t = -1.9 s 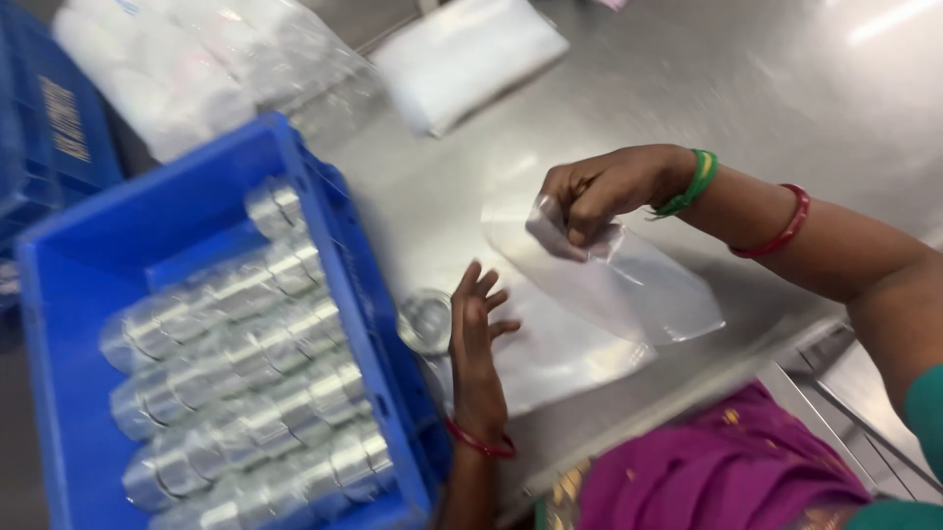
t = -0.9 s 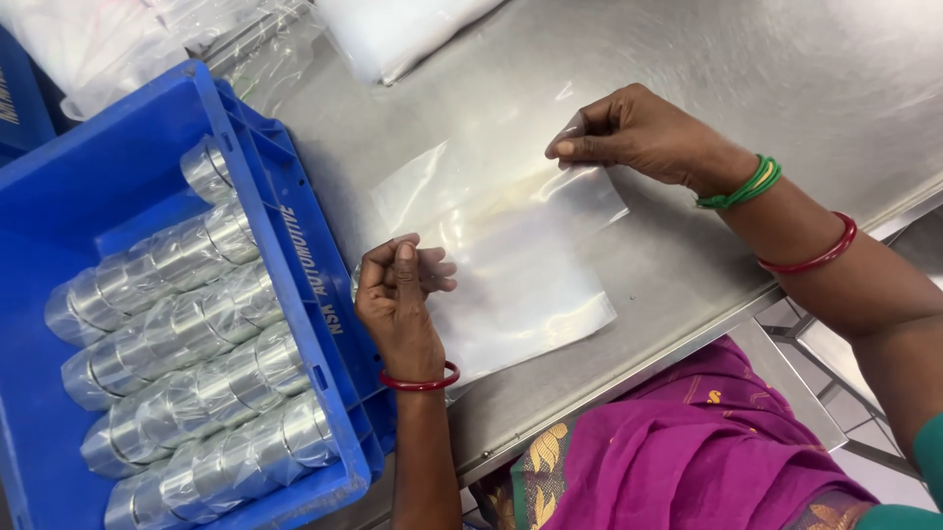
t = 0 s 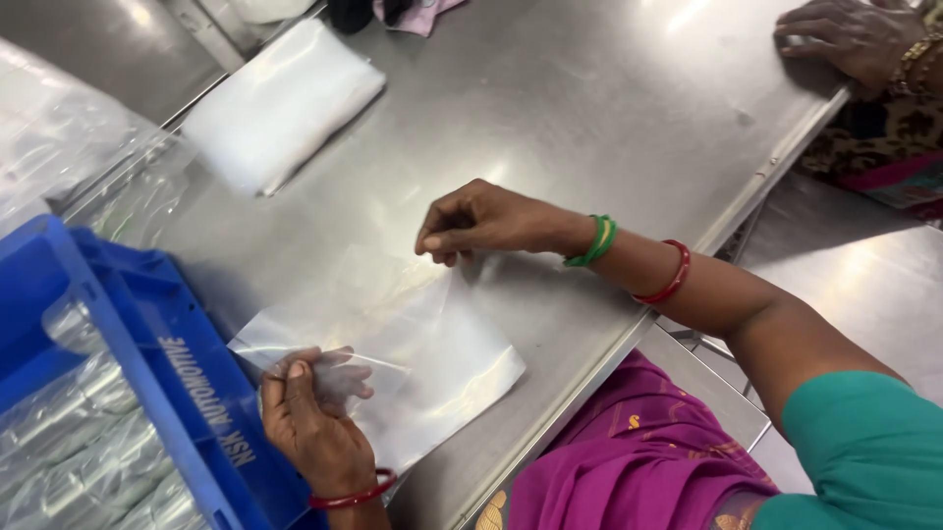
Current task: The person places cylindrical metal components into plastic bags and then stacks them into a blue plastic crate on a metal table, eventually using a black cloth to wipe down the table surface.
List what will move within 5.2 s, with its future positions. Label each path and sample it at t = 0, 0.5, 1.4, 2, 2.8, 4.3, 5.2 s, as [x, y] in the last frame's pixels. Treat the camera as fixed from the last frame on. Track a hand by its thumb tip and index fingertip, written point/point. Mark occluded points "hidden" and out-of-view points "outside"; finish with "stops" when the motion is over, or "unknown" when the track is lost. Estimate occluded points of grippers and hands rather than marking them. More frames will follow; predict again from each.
clear plastic bag: [376, 317] [392, 376] [391, 310] [397, 338] [423, 306] [396, 341] [384, 340]
left hand: [292, 362]/[312, 357] [287, 389]/[322, 389] [306, 360]/[344, 380] [362, 365]/[347, 325] [411, 350]/[409, 338] [315, 377]/[357, 364] [298, 383]/[320, 386]
right hand: [429, 245]/[424, 249] [455, 310]/[409, 282] [435, 234]/[448, 248] [430, 267]/[428, 259] [439, 279]/[441, 281] [414, 303]/[409, 291] [403, 283]/[416, 287]

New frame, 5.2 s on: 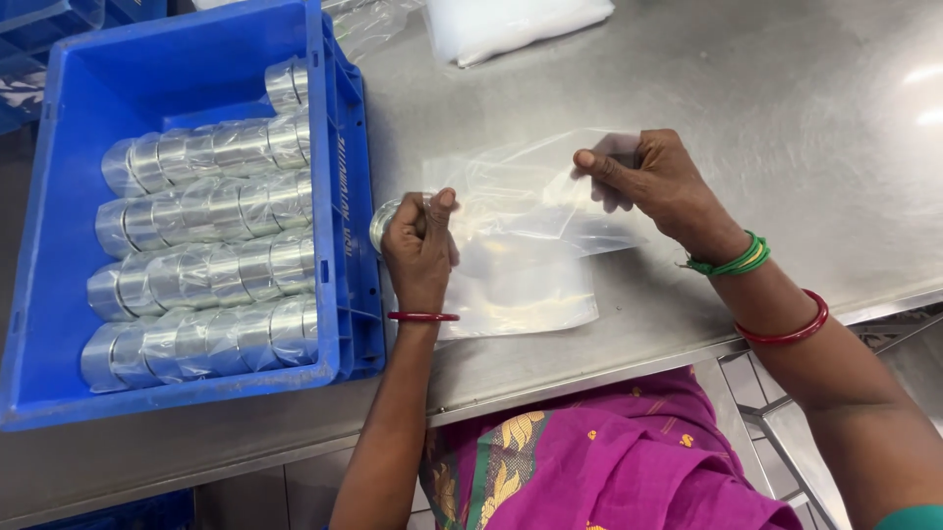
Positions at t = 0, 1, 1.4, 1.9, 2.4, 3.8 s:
clear plastic bag: [538, 199] [542, 219] [541, 228] [534, 242] [514, 231] [514, 231]
plastic-wrapped metal ring: [392, 227] [403, 221] [413, 206] [440, 227] [434, 237] [427, 222]
left hand: [446, 193]/[453, 212] [434, 247]/[391, 186] [448, 219]/[357, 166] [470, 254]/[427, 178] [458, 270]/[431, 199] [570, 240]/[554, 254]
right hand: [582, 163]/[582, 179] [583, 200]/[574, 194] [573, 215]/[572, 214] [564, 220]/[567, 213] [590, 196]/[606, 159] [631, 167]/[632, 157]

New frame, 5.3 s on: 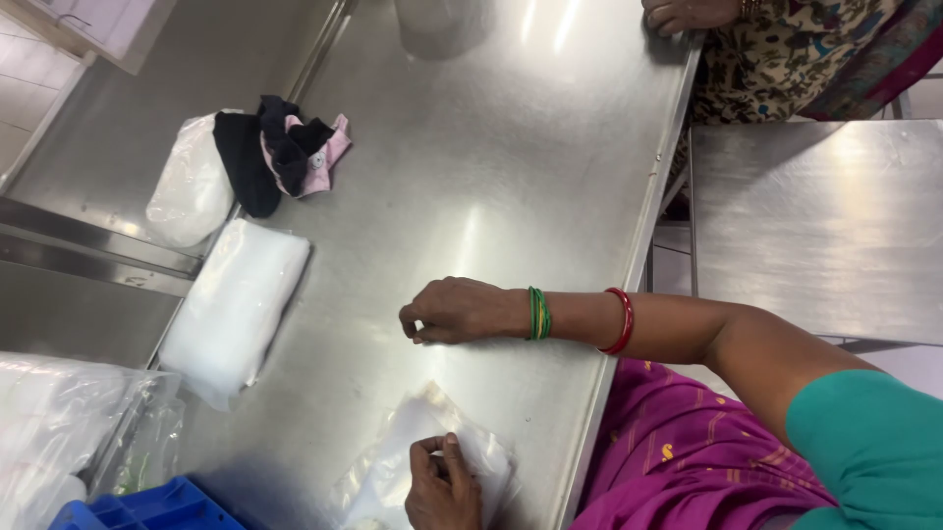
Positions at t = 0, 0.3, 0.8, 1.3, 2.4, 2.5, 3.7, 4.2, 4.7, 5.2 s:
clear plastic bag: [420, 449] [420, 449] [420, 449] [420, 449] [420, 449] [420, 449] [420, 449] [420, 449] [405, 477] [417, 477]
shiny cylindrical metal ring: hidden hidden hidden hidden hidden hidden [536, 63] [536, 63] [414, 298] [404, 461]
left hand: [450, 436]/[449, 450] [448, 441]/[449, 453] [452, 438]/[448, 447] [450, 434]/[450, 444] [426, 451]/[433, 455] [425, 449]/[435, 457] [416, 457]/[421, 474] [431, 447]/[431, 453] [430, 437]/[437, 442] [398, 475]/[411, 484]
right hand: [415, 343]/[415, 333] [417, 354]/[417, 343] [425, 355]/[423, 346] [407, 269]/[406, 275] [458, 229]/[463, 231] [455, 238]/[462, 239] [449, 254]/[455, 251] [452, 228]/[461, 199] [428, 327]/[397, 259] [409, 432]/[407, 388]

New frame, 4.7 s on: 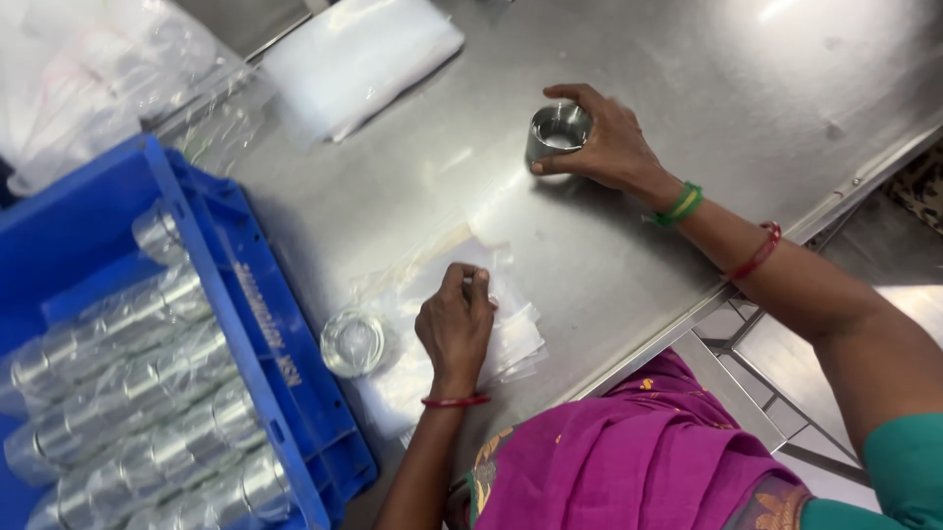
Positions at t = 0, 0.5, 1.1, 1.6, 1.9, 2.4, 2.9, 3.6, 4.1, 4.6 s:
clear plastic bag: [442, 287] [462, 290] [505, 265] [476, 255] [508, 201] [484, 170] [465, 153] stops
shiny cylindrical metal ring: [558, 135] [476, 265] [511, 259] [463, 247] [502, 195] [485, 169] [465, 153] stops
shiny cylindrical metal ring: hidden hidden [720, 27] [720, 27] [720, 27] [720, 27] [673, 34] [520, 240] [465, 292] [474, 292]
clear plastic bag: hidden hidden hidden hidden [441, 319] [441, 319] [441, 319] [450, 293] [473, 312] [505, 264]
left hand: [482, 271]/[481, 279] [447, 278]/[451, 294] [502, 279]/[480, 262] [472, 252]/[439, 251] [517, 242]/[496, 228] [517, 308]/[494, 304] [501, 318]/[479, 333] [477, 288]/[488, 295] [445, 280]/[451, 297] [503, 304]/[461, 257]
right hand: [538, 177]/[551, 94] [475, 252]/[484, 219] [508, 277]/[480, 228] [506, 267]/[483, 254] [502, 238]/[507, 162] [467, 148]/[481, 129] [640, 81]/outside [521, 270]/[481, 198] [476, 291]/[476, 240] [511, 290]/[483, 255]

